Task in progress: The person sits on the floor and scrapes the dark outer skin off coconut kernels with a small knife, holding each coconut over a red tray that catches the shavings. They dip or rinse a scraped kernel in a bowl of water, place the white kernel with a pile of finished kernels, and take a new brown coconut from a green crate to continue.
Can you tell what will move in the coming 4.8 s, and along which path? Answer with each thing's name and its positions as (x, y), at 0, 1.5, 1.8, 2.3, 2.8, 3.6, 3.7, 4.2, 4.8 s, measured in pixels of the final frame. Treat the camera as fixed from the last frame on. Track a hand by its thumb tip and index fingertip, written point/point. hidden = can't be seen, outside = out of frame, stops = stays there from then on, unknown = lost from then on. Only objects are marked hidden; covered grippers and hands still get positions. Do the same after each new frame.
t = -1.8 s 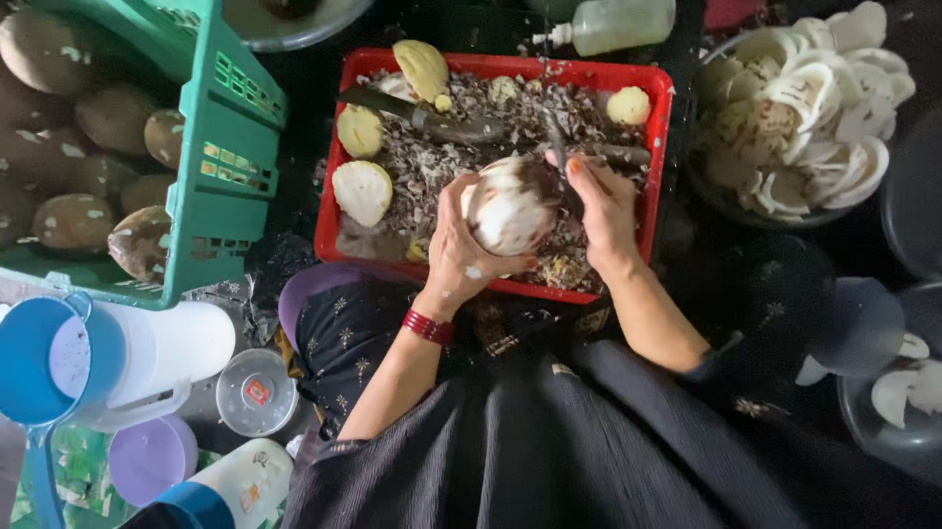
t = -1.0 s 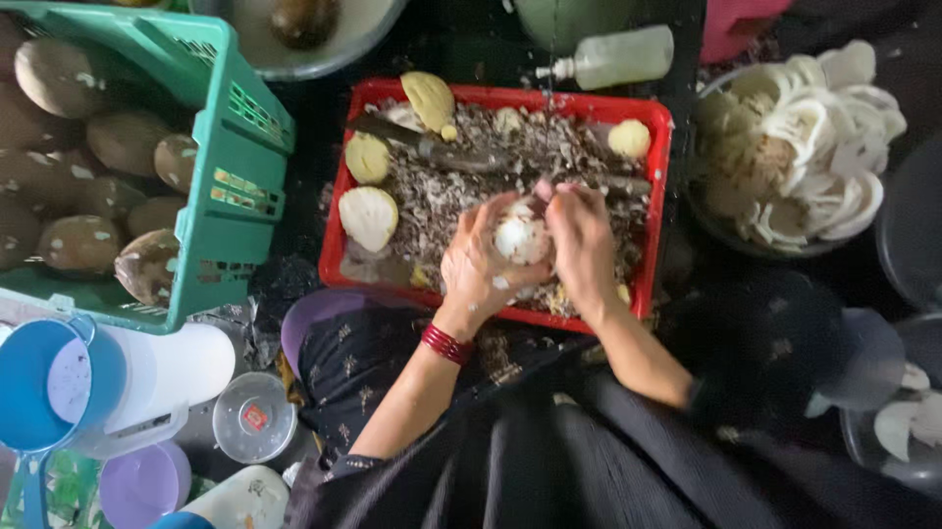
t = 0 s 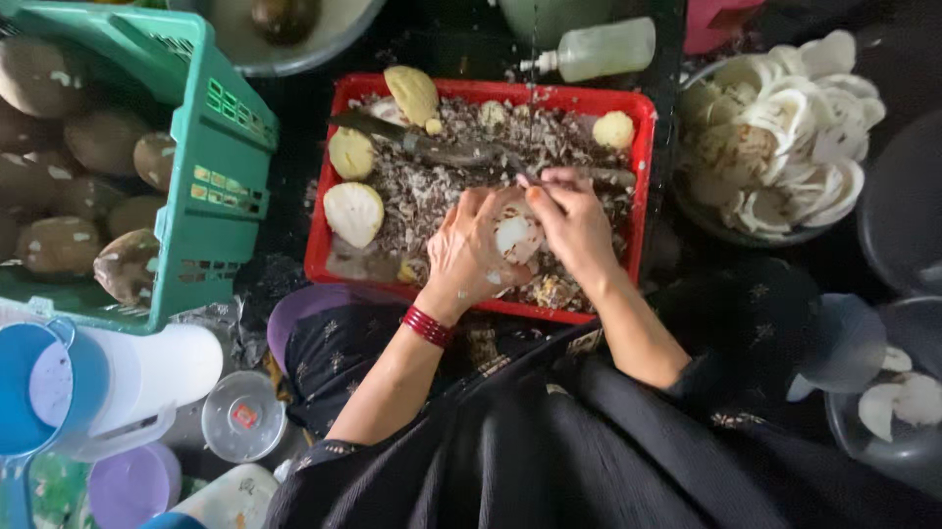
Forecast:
white scraped coconut kernel: (515, 234) (534, 226) (524, 221) (504, 216) (506, 219) (499, 221) (506, 212) (493, 217) (509, 225)
small black peeler knife: (527, 173) (540, 158) (538, 160) (553, 161) (535, 167) (503, 169) (517, 153) (490, 185) (543, 187)
left hand: (525, 270)/(512, 191) (535, 268)/(521, 190) (530, 259)/(510, 192) (529, 244)/(475, 182) (524, 259)/(494, 172) (525, 257)/(489, 181) (523, 246)/(490, 173) (524, 250)/(490, 178) (538, 270)/(487, 188)
right hand: (525, 196)/(522, 181) (541, 177)/(524, 173) (540, 181)/(527, 181) (564, 179)/(545, 180) (533, 187)/(524, 177) (505, 203)/(502, 182) (522, 177)/(509, 166) (503, 211)/(504, 195) (551, 196)/(533, 200)

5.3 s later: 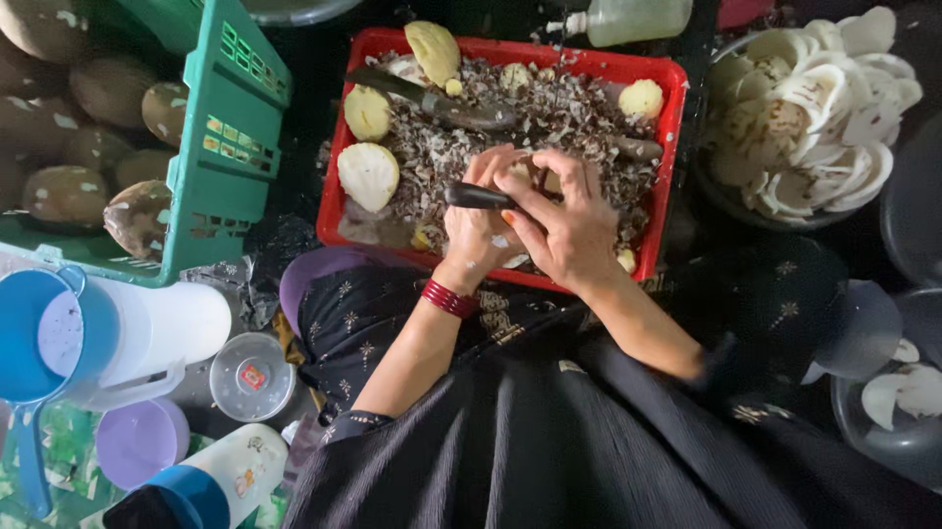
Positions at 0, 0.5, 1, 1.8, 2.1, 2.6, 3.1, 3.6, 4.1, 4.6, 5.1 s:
white scraped coconut kernel: (523, 188) (520, 190) (523, 188) (518, 193) (522, 206) (518, 196) (533, 177) (551, 164) (514, 184) (410, 155) (433, 156)
small black peeler knife: (486, 197) (537, 134) (518, 132) (485, 192) (597, 142) (549, 143) stops
left hand: (540, 220)/(516, 147) (546, 229)/(517, 156) (546, 223)/(520, 157) (550, 228)/(534, 157) (534, 266)/(482, 169) (541, 212)/(506, 157) (510, 203)/(509, 147) (464, 176)/(458, 165) (504, 203)/(485, 168) (408, 176)/(437, 152) (419, 176)/(417, 163)
right hand: (515, 200)/(525, 178) (521, 161)/(517, 147) (513, 161)/(512, 136) (528, 173)/(533, 156) (588, 151)/(592, 130) (545, 219)/(529, 157) (583, 170)/(553, 130) (592, 159)/(572, 145) (522, 191)/(550, 131) (502, 109)/(483, 99) (483, 136)/(499, 90)

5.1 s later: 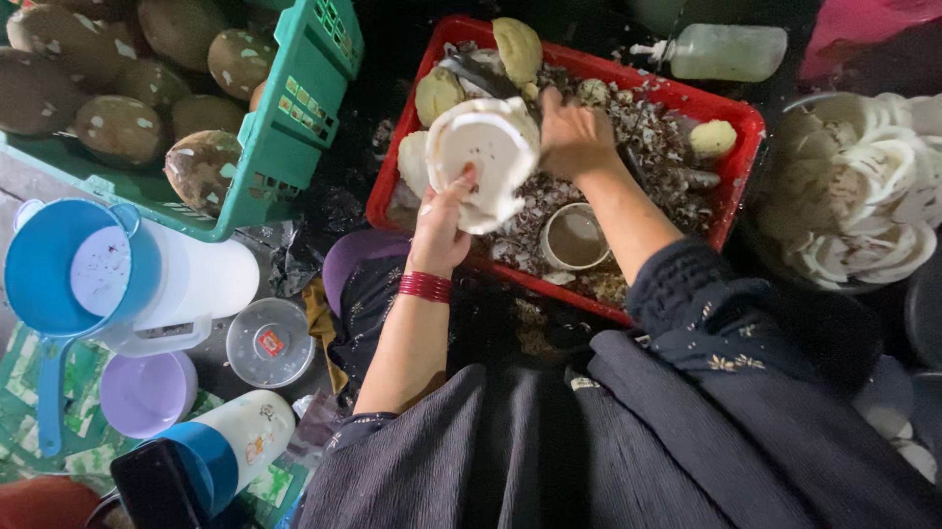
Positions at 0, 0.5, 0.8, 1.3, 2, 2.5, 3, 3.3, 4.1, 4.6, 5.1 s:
white scraped coconut kernel: (483, 159) (526, 160) (537, 152) (589, 144) (587, 217) (578, 193) outside outside (464, 9) outside (504, 10)
large knife with wrapped handle: (508, 91) (605, 161) (637, 149) (639, 182) (595, 162) stops
left hand: (466, 176)/(463, 162) (493, 172)/(487, 161) (506, 156)/(489, 153) (545, 151)/(526, 136) (550, 204)/(550, 168) (503, 191)/(500, 172) outside outside (427, 3)/outside outside (484, 16)/outside
right hand: (534, 147)/(558, 104) (588, 196)/(598, 171) (629, 205)/(635, 198) (610, 234)/(627, 213) (629, 229)/(592, 190) (624, 173)/(623, 147) outside outside outside outside (510, 13)/outside

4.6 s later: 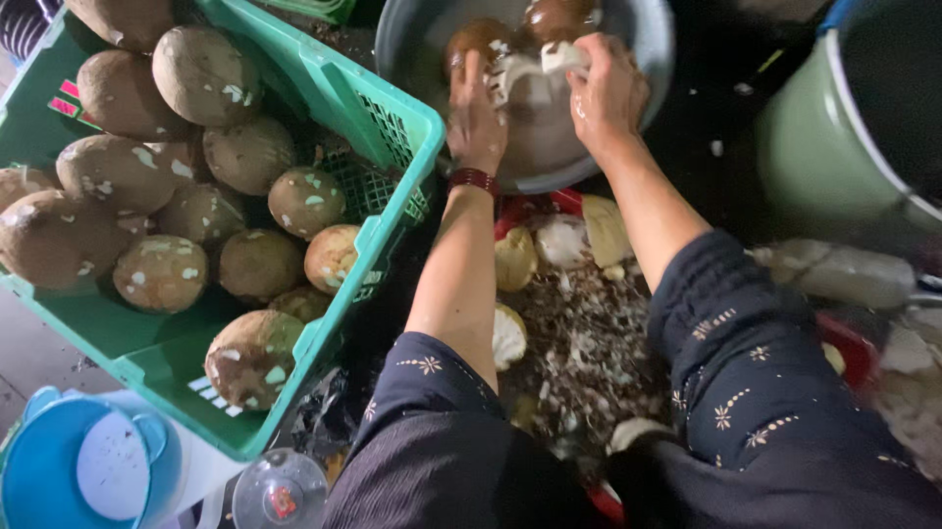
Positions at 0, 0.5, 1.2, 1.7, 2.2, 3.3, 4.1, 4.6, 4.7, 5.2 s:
white scraped coconut kernel: (536, 76) (591, 172) (848, 474) outside outside outside outside hidden hidden hidden
left hand: (493, 90)/(481, 36) (568, 176)/(554, 151) (616, 332)/(591, 291) (552, 321)/(539, 292) (523, 314)/(520, 297) (492, 311)/(480, 297) (484, 303)/(476, 287) (520, 246)/(512, 221) (527, 248)/(512, 220) (548, 257)/(537, 229)
right hand: (572, 70)/(577, 39) (596, 174)/(652, 148) (824, 454)/(914, 468) outside outside outside outside outside outside (521, 82)/(507, 30)

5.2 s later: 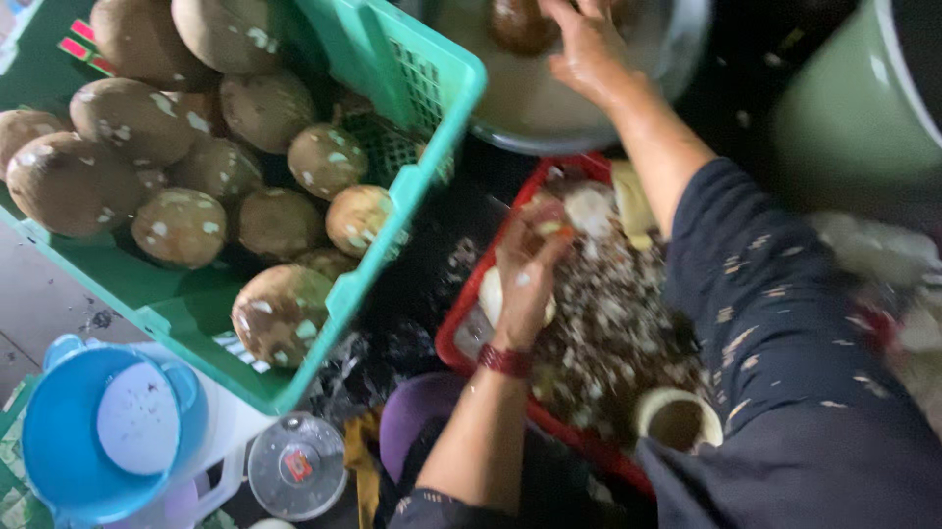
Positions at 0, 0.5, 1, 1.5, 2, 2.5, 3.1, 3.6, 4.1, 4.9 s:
orange-brown coconut: (359, 219) (359, 219) (359, 219) (359, 219) (359, 219) (359, 219) (359, 219) (359, 219) (352, 155) (612, 68)
brown coconut with white patches: (283, 314) (283, 314) (269, 280) (525, 2) (482, 51) stops
dark brown coconut: (277, 223) (277, 223) (277, 223) (277, 223) (303, 194) (307, 162) (565, 64) (550, 25) stops
speckled brown coconut: (327, 160) (327, 160) (327, 160) (327, 160) (327, 160) (294, 80) (647, 39) (623, 3) stops
round speckled brown coconut: (180, 228) (180, 228) (180, 228) (180, 228) (180, 228) (180, 228) (180, 228) (180, 228) (244, 221) (529, 112)
left hand: (567, 235)/(556, 207) (558, 218)/(542, 191) (281, 258)/(289, 256) (240, 153)/(211, 126) (310, 159)/(296, 142) (332, 137)/(276, 108) (587, 103)/outside (277, 130)/(219, 103) (288, 180)/(228, 150) (566, 122)/(570, 38)
right hand: (545, 54)/outside (547, 32)/(556, 44) (311, 264)/(270, 238) outside unknown

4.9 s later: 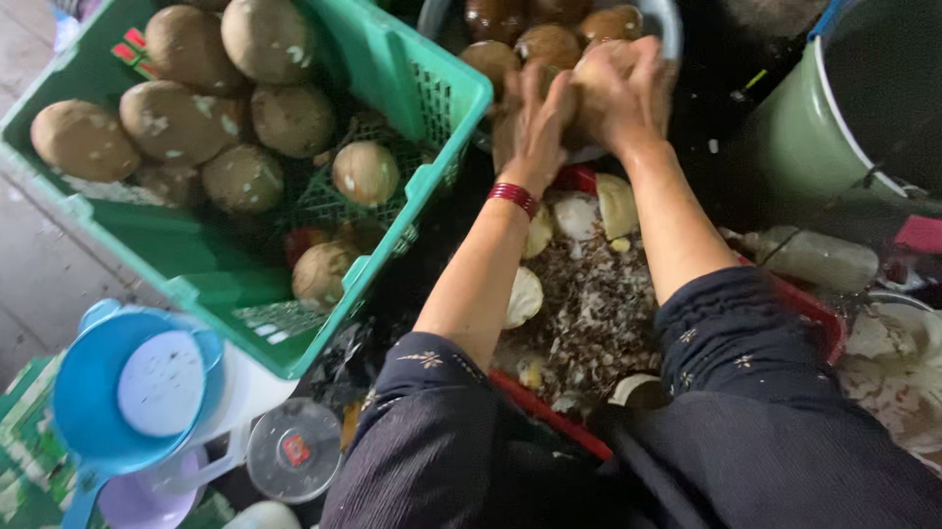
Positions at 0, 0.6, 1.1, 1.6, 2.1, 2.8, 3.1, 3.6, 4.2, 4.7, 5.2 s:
small black peeler knife: hidden hidden hidden hidden (732, 349) (720, 322) (725, 321) (733, 319) (807, 335) (672, 350) (657, 344)
orange-brown coconut: (601, 91) (624, 50) (686, 281) (692, 453) (737, 496) (711, 468) (693, 443) (677, 447) (680, 447) (679, 445) (683, 452)
round speckled brown coconut: (527, 125) (541, 111) (551, 132) (551, 132) (551, 132) (551, 132) (551, 132) hidden hidden hidden hidden
left hand: (558, 138)/(564, 63) (554, 127)/(519, 77) (650, 308)/(624, 186) (655, 435)/(633, 341) (669, 407)/(686, 379) (670, 422)/(678, 394) (662, 381)/(666, 348) (629, 435)/(637, 346) (630, 435)/(623, 342) (633, 436)/(624, 339) (649, 424)/(635, 343)
right hand: (590, 88)/(606, 38) (601, 54)/(627, 14) (719, 194)/(654, 192) (715, 370)/(743, 349) (684, 378)/(707, 343) (736, 357)/(739, 339) (711, 339)/(719, 323) (730, 355)/(723, 334) (775, 360)/(774, 349) (683, 380)/(683, 362) (672, 380)/(678, 351)

